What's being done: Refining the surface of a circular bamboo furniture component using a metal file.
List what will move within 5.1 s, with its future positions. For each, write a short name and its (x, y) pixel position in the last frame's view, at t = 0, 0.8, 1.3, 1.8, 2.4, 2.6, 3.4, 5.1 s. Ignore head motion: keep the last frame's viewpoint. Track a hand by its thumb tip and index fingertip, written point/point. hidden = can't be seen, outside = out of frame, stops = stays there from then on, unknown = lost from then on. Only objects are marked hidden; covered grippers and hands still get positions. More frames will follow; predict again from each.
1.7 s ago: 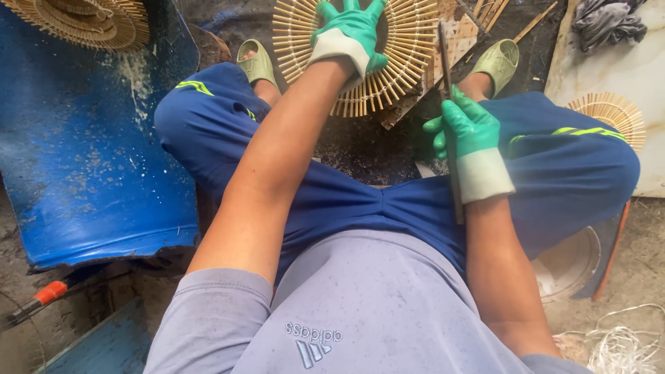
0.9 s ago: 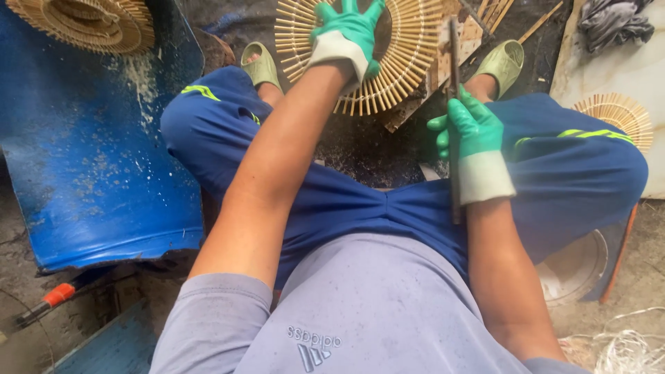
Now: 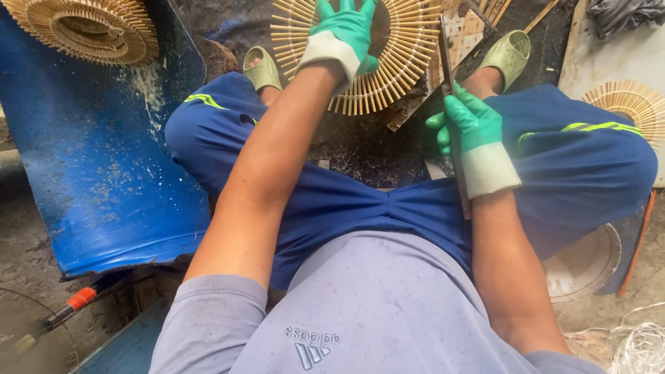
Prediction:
long metal file: (454, 116) (449, 128) (446, 121) (444, 129) (448, 122) (445, 118) (451, 122) (452, 122)
left hand: (371, 64)/outside (375, 47)/(366, 5) (373, 49)/(364, 8) (378, 41)/(362, 15) (373, 51)/(366, 6) (380, 47)/(367, 17) (379, 49)/(365, 27) unknown
right hand: (452, 98)/(449, 85) (451, 109)/(450, 95) (445, 106)/(444, 92) (442, 111)/(441, 97) (448, 105)/(447, 91) (446, 103)/(445, 89) (450, 105)/(448, 90) (453, 104)/(449, 92)

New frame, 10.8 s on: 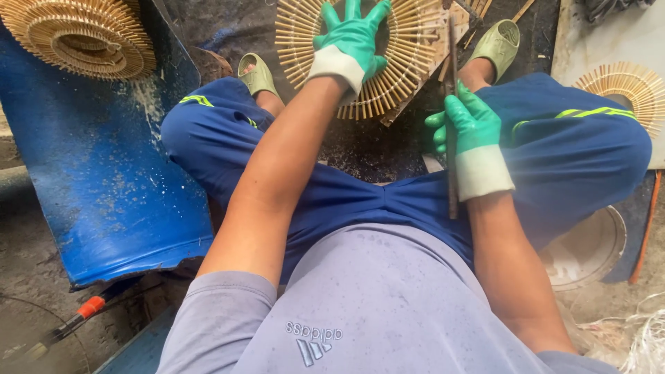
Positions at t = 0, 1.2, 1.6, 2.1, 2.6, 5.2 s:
long metal file: (452, 118) (452, 105) (468, 60) (427, 8) outside hidden
left hand: (379, 67)/outside (348, 76)/(335, 11) (298, 70)/(293, 61) (309, 74)/(307, 61) (298, 79)/(296, 63) (156, 50)/(122, 85)
right hand: (448, 100)/(445, 86) (448, 90)/(447, 76) (453, 56)/(465, 25) (399, 7)/outside (408, 1)/outside unknown

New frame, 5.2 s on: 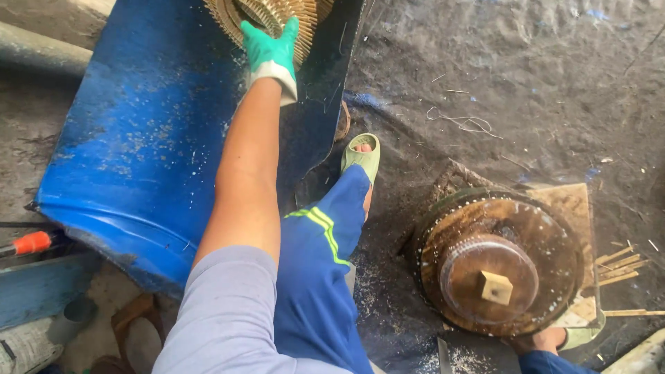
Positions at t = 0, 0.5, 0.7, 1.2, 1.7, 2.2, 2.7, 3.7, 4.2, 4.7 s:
long metal file: hidden hidden hidden hidden (657, 339) (657, 306) (659, 295) outside outside outside
spoked bamboo ring: (260, 16) (213, 62) (226, 80) (551, 251) (548, 261) (541, 228) (540, 237) (517, 231) stops
round wooden turntable: (497, 265) (497, 265) (497, 265) (497, 265) (497, 265) (497, 265) (497, 265) (569, 303) (573, 301) (564, 293)
left hand: (296, 24)/(240, 25) (208, 73)/(210, 60) (194, 110)/(190, 95) (418, 265)/(457, 254) (466, 250)/(459, 212) (463, 214)/(462, 184) (479, 220)/(491, 177) (504, 254)/(552, 208) (500, 254)/(559, 213) (504, 232)/(554, 219)

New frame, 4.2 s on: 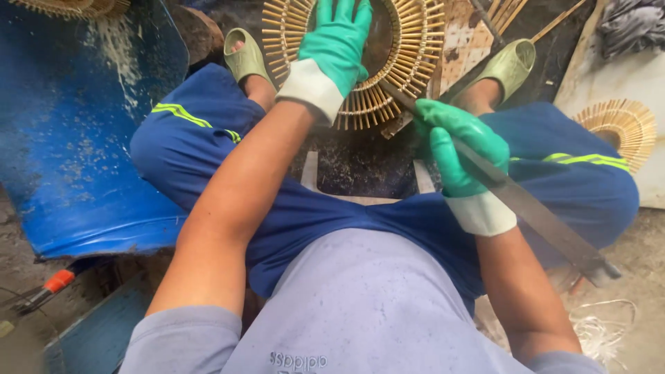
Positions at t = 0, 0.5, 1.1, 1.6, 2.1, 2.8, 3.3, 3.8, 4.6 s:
long metal file: (499, 182) (533, 168) (435, 147) (455, 165) (452, 161) (451, 165) (455, 162) (441, 156) (442, 159)
spoked bamboo ring: (353, 42) (361, 42) (359, 43) (360, 41) (366, 47) (363, 42) (373, 57) (377, 62) (370, 67)
round wooden turntable: (362, 39) (366, 40) (366, 40) (368, 38) (373, 45) (369, 42) (375, 52) (381, 58) (375, 63)
left hand: (361, 71)/outside (355, 51)/(375, 6) (367, 66)/outside (366, 64)/outside (360, 62)/outside (370, 76)/(386, 13) (382, 82)/(384, 18) (373, 82)/(393, 28) (373, 94)/(377, 22)
right hand: (436, 122)/(429, 108) (465, 127)/(451, 120) (435, 127)/(431, 98) (458, 140)/(457, 113) (462, 139)/(466, 112) (460, 151)/(466, 122) (460, 144)/(464, 112) (443, 136)/(444, 109) (443, 135)/(440, 109)

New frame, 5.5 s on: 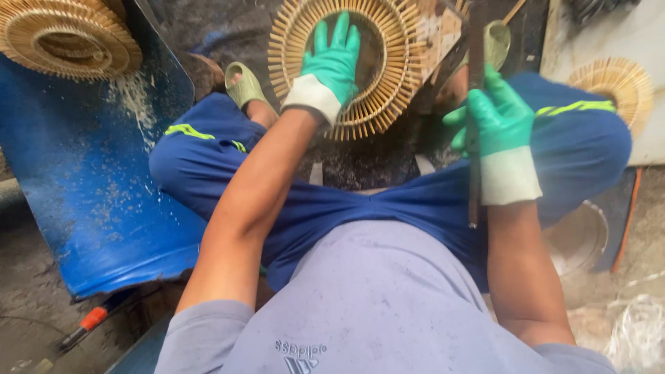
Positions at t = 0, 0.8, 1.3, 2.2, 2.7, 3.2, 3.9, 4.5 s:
long metal file: (475, 114) (431, 98) (393, 125) (418, 169) (430, 167) (427, 159) (430, 159) (429, 153)
spoked bamboo ring: (347, 58) (243, 148) (243, 148) (314, 51) (319, 55) (322, 57) (314, 60) (331, 54)
round wooden turntable: (352, 54) (241, 144) (241, 144) (319, 48) (322, 52) (327, 53) (318, 55) (335, 52)
left hand: (353, 89)/(357, 35) (453, 97)/(459, 52) (334, 128)/(325, 101) (345, 97)/(331, 37) (342, 98)/(340, 45) (346, 95)/(323, 35) (346, 86)/(319, 27) (347, 90)/(339, 26)
right hand: (471, 103)/(476, 75) (447, 77)/(451, 52) (463, 74)/(462, 58) (417, 139)/(408, 123) (427, 134)/(417, 118) (426, 133)/(416, 116) (433, 131)/(426, 108) (430, 131)/(425, 109)

